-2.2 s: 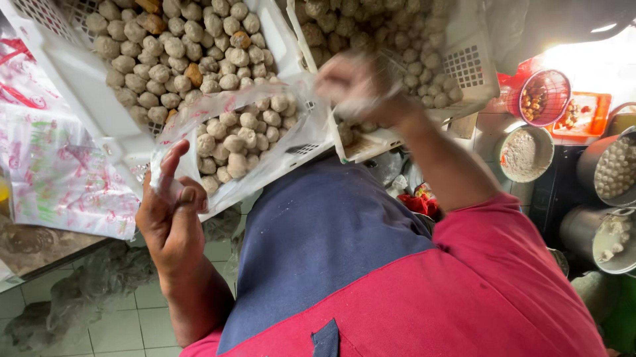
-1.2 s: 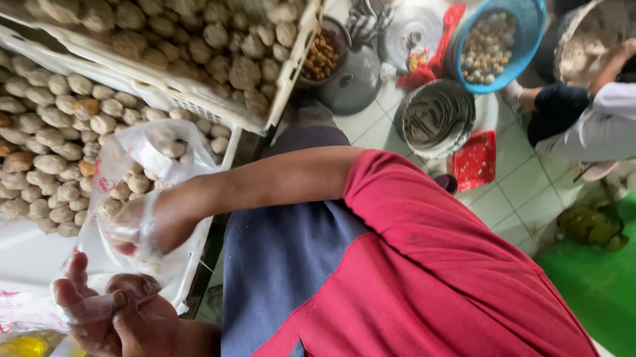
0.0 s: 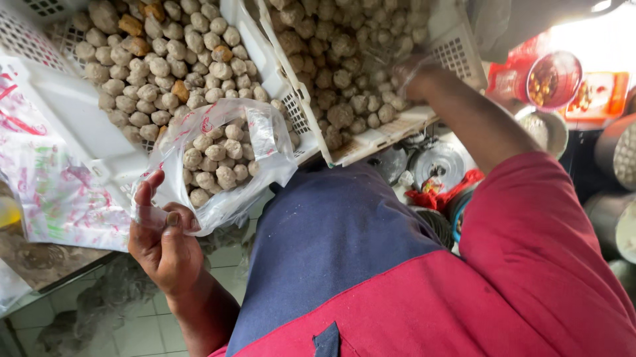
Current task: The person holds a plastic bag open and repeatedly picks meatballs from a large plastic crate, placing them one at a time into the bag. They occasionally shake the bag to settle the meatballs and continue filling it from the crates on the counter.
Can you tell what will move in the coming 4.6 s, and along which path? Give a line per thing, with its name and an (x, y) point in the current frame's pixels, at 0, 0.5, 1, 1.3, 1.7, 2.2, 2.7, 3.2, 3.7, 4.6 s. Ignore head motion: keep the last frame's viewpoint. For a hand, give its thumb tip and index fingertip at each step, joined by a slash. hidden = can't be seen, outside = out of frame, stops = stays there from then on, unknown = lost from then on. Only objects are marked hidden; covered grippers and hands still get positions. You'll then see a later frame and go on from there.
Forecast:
clear plastic bag of meatballs: (221, 161) (215, 159) (224, 159) (217, 161) (215, 157) (218, 160) (214, 161) (208, 163) (195, 165) (208, 157)
left hand: (177, 218)/(149, 183) (202, 208)/(176, 170) (192, 221)/(165, 188) (187, 222)/(161, 189) (192, 213)/(165, 178) (186, 221)/(160, 187) (190, 219)/(161, 180) (190, 222)/(167, 178) (192, 202)/(173, 161) (187, 220)/(161, 189)
right hand: (401, 89)/(388, 69) (324, 101)/(312, 93) (360, 40)/(360, 32) (383, 81)/(363, 67) (325, 106)/(315, 107) (387, 64)/(386, 60) (404, 68)/(401, 59) (391, 83)/(373, 75) (316, 91)/(307, 96) (200, 207)/(169, 176)

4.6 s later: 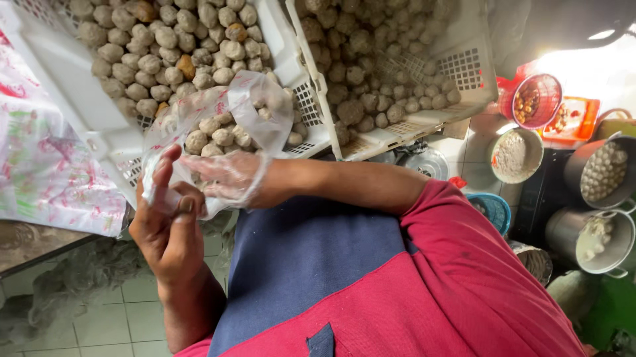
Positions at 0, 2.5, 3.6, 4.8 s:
clear plastic bag of meatballs: (219, 139) outside (149, 288) hidden
left hand: (189, 203)/(167, 169) outside (170, 268)/(167, 269) (117, 169)/(75, 153)
right hand: (201, 191)/(170, 156) (282, 91)/(278, 77) (371, 69)/(371, 60) (250, 102)/(215, 84)

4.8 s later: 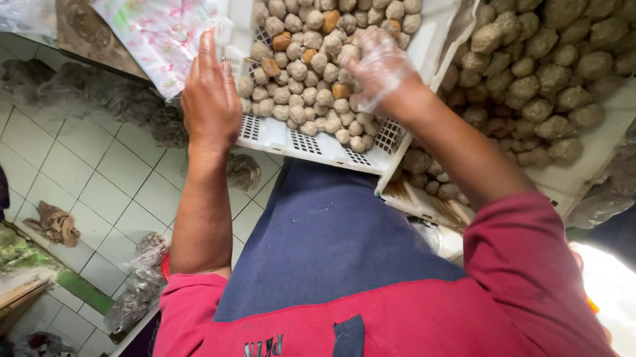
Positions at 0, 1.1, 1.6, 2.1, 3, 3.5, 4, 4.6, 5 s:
left hand: (223, 67)/(205, 30) (263, 84)/(244, 42) (257, 79)/(239, 39) (248, 77)/(232, 37) (250, 70)/(234, 31) stops
right hand: (358, 97)/(345, 62) outside outside outside (355, 40)/(355, 31) (298, 60)/(293, 44) outside (326, 69)/(329, 67) outside

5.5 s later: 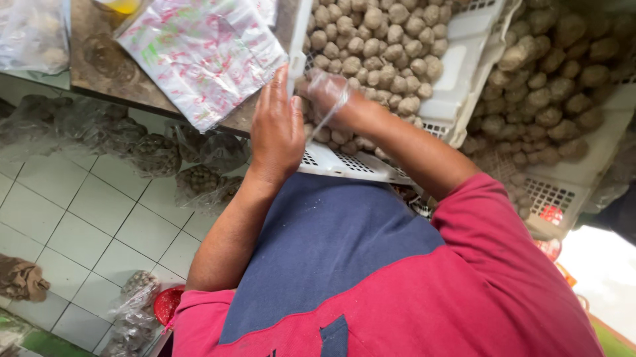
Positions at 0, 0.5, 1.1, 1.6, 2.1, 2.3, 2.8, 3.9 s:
handful of meatballs: hidden hidden hidden hidden (343, 114) (351, 115) (507, 176) hidden
left hand: (297, 100)/(283, 63) (296, 101)/(282, 64) (290, 101)/(278, 65) (295, 99)/(284, 63) (289, 102)/(277, 68) (280, 103)/(268, 70) (276, 105)/(264, 73) (288, 100)/(276, 67)
right hand: (310, 104)/(303, 96) (377, 120)/(376, 115) (398, 112)/(402, 80) (378, 132)/(401, 95) (332, 124)/(338, 108) (345, 112)/(331, 104) (509, 166)/(503, 156) (300, 101)/(288, 98)

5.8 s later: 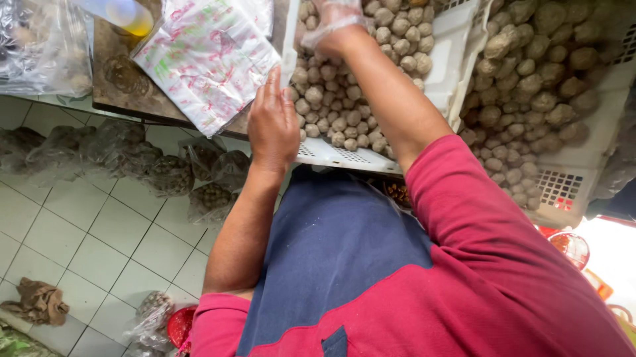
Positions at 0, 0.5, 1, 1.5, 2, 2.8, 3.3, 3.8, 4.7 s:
handful of meatballs: hidden (320, 119) (317, 112) (513, 119) hidden hidden hidden hidden hidden
handful of meatballs with a tofu piece: hidden hidden hidden hidden hidden (323, 101) (315, 104) (368, 81) (510, 173)
left hand: (284, 90)/(276, 65) (289, 93)/(279, 67) (283, 96)/(275, 71) (280, 101)/(274, 76) (285, 97)/(277, 71) (284, 95)/(276, 70) (281, 92)/(274, 67) (272, 97)/(267, 76) (249, 97)/(242, 74)
right hand: (296, 44)/outside (298, 114)/(298, 92) (323, 80)/(295, 92) (540, 113)/(505, 96) (371, 98)/(387, 64) (313, 81)/(313, 75) (309, 72)/(288, 77) (390, 58)/(355, 57) (519, 181)/(518, 165)

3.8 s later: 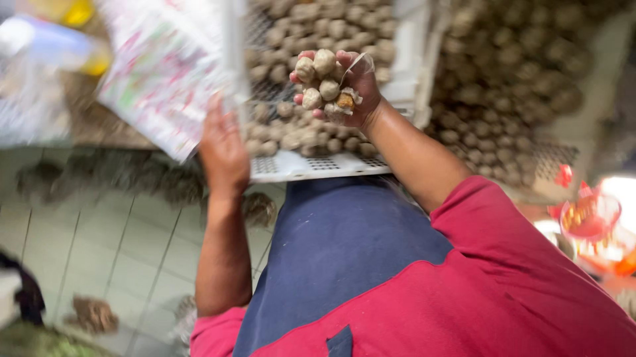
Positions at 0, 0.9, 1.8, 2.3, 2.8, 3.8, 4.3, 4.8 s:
handful of meatballs with a tofu piece: (324, 81) (501, 150) hidden hidden hidden hidden hidden hidden
handful of meatballs: hidden hidden (302, 124) (296, 129) (284, 133) hidden hidden hidden
left hand: (227, 115)/(220, 93) (208, 117)/(198, 94) (232, 108)/(221, 84) (235, 108)/(224, 83) (234, 111)/(222, 85) (222, 121)/(211, 98) (223, 116)/(212, 93) (228, 111)/(219, 90)
right hand: (342, 53)/(305, 58) (511, 159)/(510, 141) (304, 82)/(304, 54) (288, 138)/(290, 120) (272, 114)/(255, 121) (476, 164)/(481, 161) (426, 167)/(410, 148) unknown

